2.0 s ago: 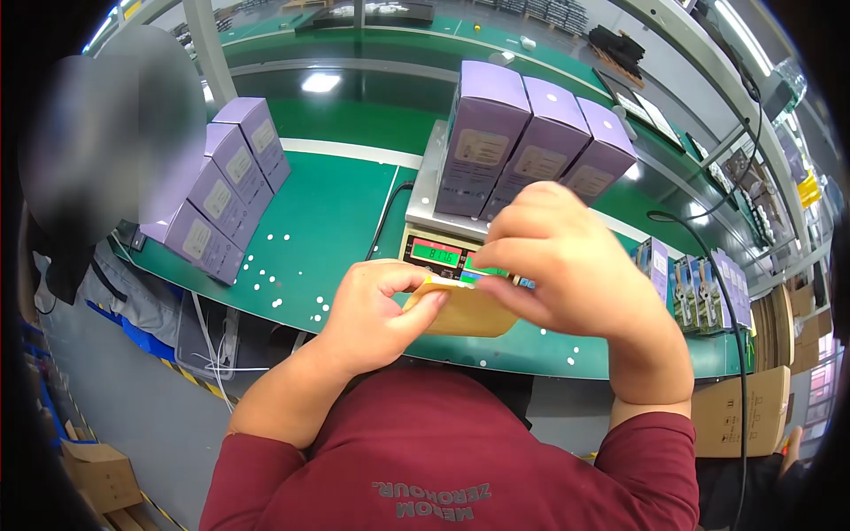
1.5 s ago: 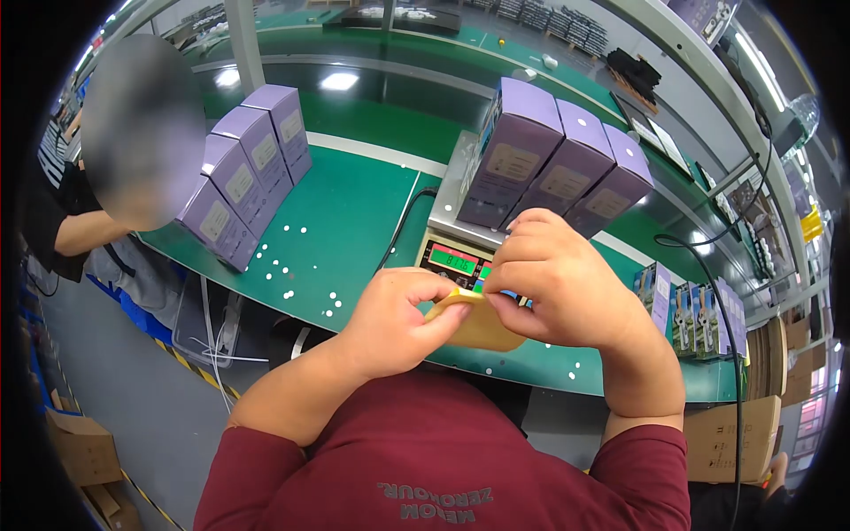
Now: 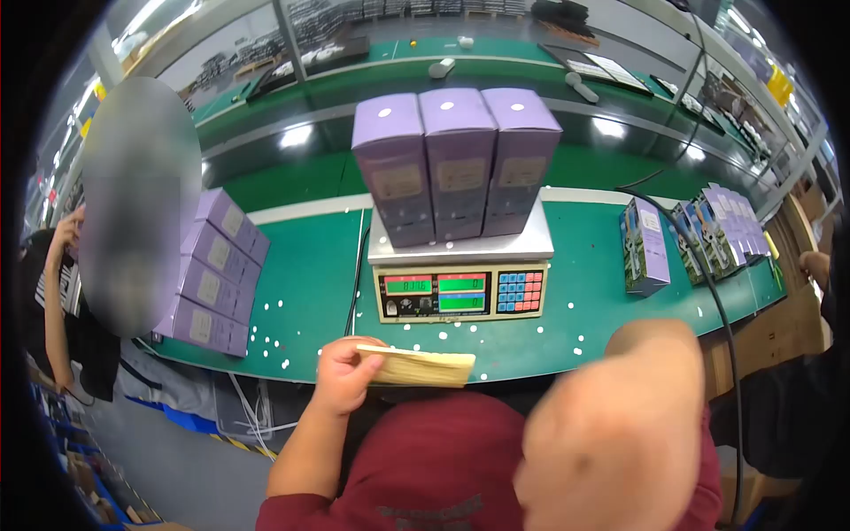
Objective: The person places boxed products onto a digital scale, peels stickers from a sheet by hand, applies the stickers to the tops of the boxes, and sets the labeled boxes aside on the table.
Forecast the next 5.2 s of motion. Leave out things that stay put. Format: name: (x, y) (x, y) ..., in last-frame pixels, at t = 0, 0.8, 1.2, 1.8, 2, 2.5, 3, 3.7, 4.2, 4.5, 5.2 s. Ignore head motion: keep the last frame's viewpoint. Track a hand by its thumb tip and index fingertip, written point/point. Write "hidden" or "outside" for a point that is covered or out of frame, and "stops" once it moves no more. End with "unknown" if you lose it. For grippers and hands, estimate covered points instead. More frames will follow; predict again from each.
yellow sticker sheet: (418, 368) (594, 310) (620, 359) (638, 320) (653, 318) (541, 396) (254, 356) (250, 333) (414, 276) (401, 251) (440, 339)
row of three purple boxes: (458, 166) (608, 194) (628, 254) (649, 239) (641, 237) stops
row of four purple boxes: (215, 276) (215, 276) (215, 276) (215, 276) (215, 276) (215, 276) (215, 276) (213, 245) (459, 167) (464, 162) (464, 162)
left hand: (382, 355)/(385, 351) (572, 273)/(576, 266) (614, 320)/(618, 324) (630, 291)/(631, 288) (646, 291)/(647, 290) (520, 377)/(517, 381) (233, 369)/(238, 363) (223, 343)/(228, 334) (369, 249)/(384, 242) (350, 240)/(369, 229) (419, 336)/(421, 336)
right hand: (560, 525)/(551, 522) (634, 201)/(645, 183) (658, 252)/(660, 240) (671, 296)/(663, 297) (673, 298)/(665, 299) (673, 305)/(664, 305) (284, 197)/(282, 183) (235, 185)/(243, 170) (563, 162)/(570, 136) (559, 200)/(578, 167) (468, 334)/(468, 318)

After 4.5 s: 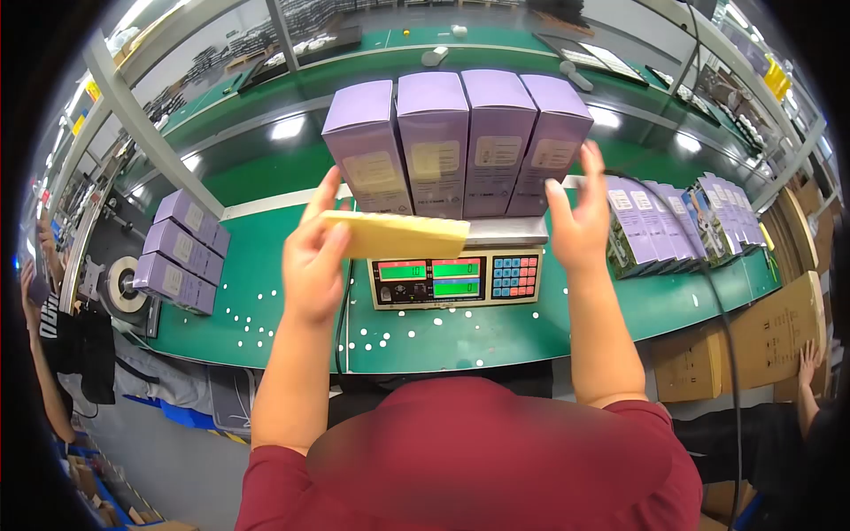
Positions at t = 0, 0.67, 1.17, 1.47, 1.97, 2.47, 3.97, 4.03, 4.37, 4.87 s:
yellow sticker sheet: (396, 236) (435, 325) (442, 324) (457, 326) (462, 322) (445, 312) (418, 308) (420, 307) (419, 300) (387, 300)
left hand: (344, 226)/(363, 214) (414, 322)/(417, 322) (440, 319)/(445, 312) (446, 327)/(448, 320) (437, 324)/(436, 319) (442, 310)/(444, 304) (405, 313)/(405, 305) (404, 313)/(403, 307) (394, 309)/(394, 306) (377, 307)/(377, 299)
right hand: (554, 185)/(573, 153) (464, 319)/(463, 303) (461, 314)/(455, 304) (481, 294)/(475, 291) (568, 94)/(568, 91) (475, 296)/(465, 292) (449, 281)/(443, 281) (447, 255)/(442, 254) (445, 69)/(445, 63) (422, 274)/(415, 266)

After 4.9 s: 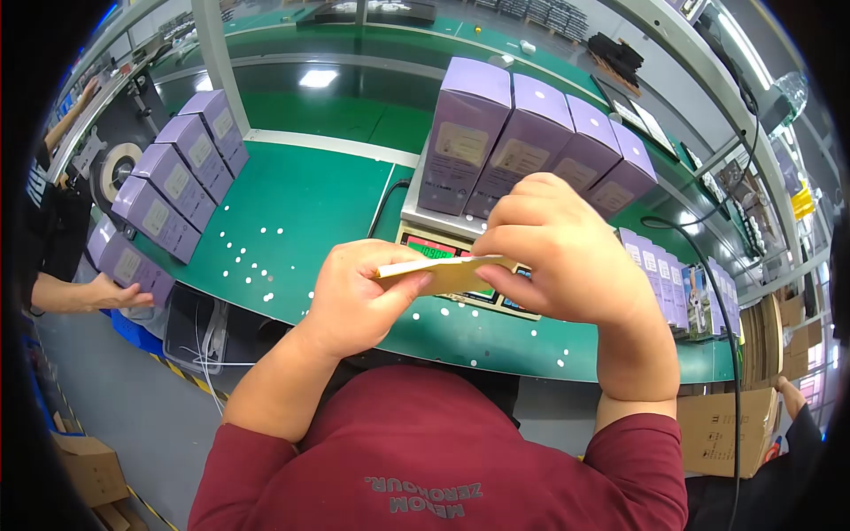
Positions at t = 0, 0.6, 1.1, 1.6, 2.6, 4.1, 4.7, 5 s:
yellow sticker sheet: (445, 275) (439, 300) (416, 280) (481, 227) (561, 371) (446, 340) stops
row of four purple boxes: (531, 143) (531, 143) (531, 143) (553, 163) (694, 292) (683, 272) stops
left hand: (426, 279)/(428, 271) (413, 306)/(415, 299) (390, 288)/(390, 284) (460, 231)/(462, 227) (550, 359)/(555, 355) (418, 333)/(419, 327) (425, 329)/(422, 327) (425, 326)/(424, 324)
right hand: (495, 261)/(495, 251) (493, 94)/(497, 88) (542, 166)/(538, 127) (592, 225)/(632, 199) (648, 313)/(672, 302) (727, 364)/(764, 364) (720, 410)/(761, 395) (710, 413)/(734, 414)

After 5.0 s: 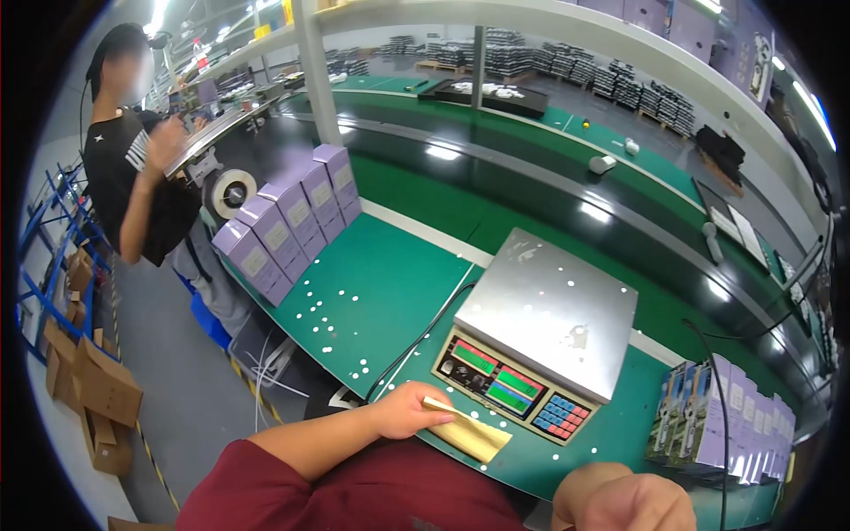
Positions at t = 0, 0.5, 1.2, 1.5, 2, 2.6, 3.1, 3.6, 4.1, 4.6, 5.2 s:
yellow sticker sheet: (467, 433) (467, 434) (652, 473) (747, 351) hidden hidden hidden hidden hidden (143, 277) (279, 279)
left hand: (449, 421)/(450, 418) (447, 422)/(448, 418) outside outside (560, 503)/(627, 463) unknown

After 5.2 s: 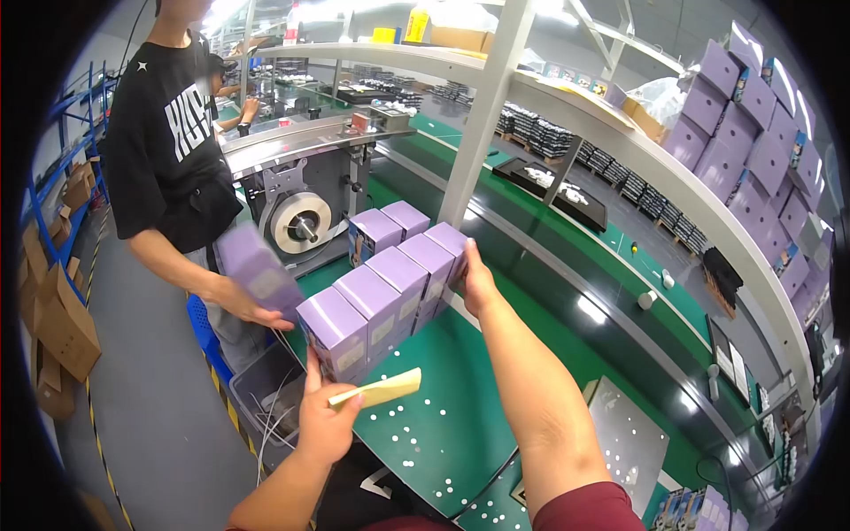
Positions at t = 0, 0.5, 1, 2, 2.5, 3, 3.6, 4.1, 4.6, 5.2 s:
yellow sticker sheet: (380, 390) (454, 456) (475, 505) (476, 519) (463, 509) (464, 508) (459, 508) (454, 505) (455, 506) (447, 502)
row of five purple boxes: (385, 303) (476, 364) (510, 401) (507, 412) stops
left hand: (361, 396)/(362, 394) (431, 459)/(433, 456) (452, 506)/(454, 503) (454, 521)/(458, 516) (437, 511)/(439, 509) (451, 508)/(458, 504) (434, 510)/(437, 508) (438, 509)/(446, 507) (428, 512)/(434, 510) (424, 504)/(429, 502)
right hand: (469, 240)/(452, 249) (566, 310)/(549, 316) (595, 336)/(581, 337) (574, 465)/(576, 466) (600, 361)/(599, 355) (512, 508)/(512, 505) (583, 380)/(584, 377) (509, 505)/(503, 503) (540, 413)/(540, 412) (515, 496)/(515, 493)

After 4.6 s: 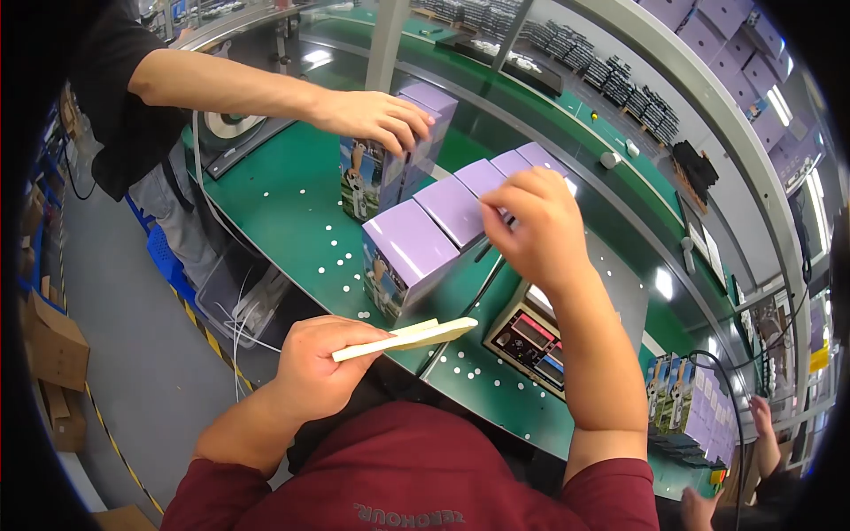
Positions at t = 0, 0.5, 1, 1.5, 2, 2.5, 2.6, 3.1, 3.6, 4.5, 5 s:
yellow sticker sheet: (409, 337) (396, 328) (398, 331) (399, 333) (380, 330) (389, 339) (387, 342) (377, 351) (403, 364) (432, 362) (431, 361)
left hand: (380, 349)/(384, 343) (373, 338)/(376, 333) (370, 342)/(373, 338) (368, 343)/(372, 339) (354, 341)/(355, 338) (361, 351)/(366, 347) (359, 351)/(363, 349) (351, 360)/(356, 350) (377, 370)/(381, 364) (411, 359)/(414, 354) (411, 356)/(411, 353)
right hand: (491, 213)/(490, 208) (478, 313)/(475, 303) (517, 279)/(512, 281) (516, 188)/(519, 190) (511, 226)/(509, 219) (468, 328)/(464, 325) (468, 316)/(465, 312) (454, 279)/(452, 262) (602, 458)/(566, 410) (442, 284)/(441, 256) (446, 273)/(436, 258)

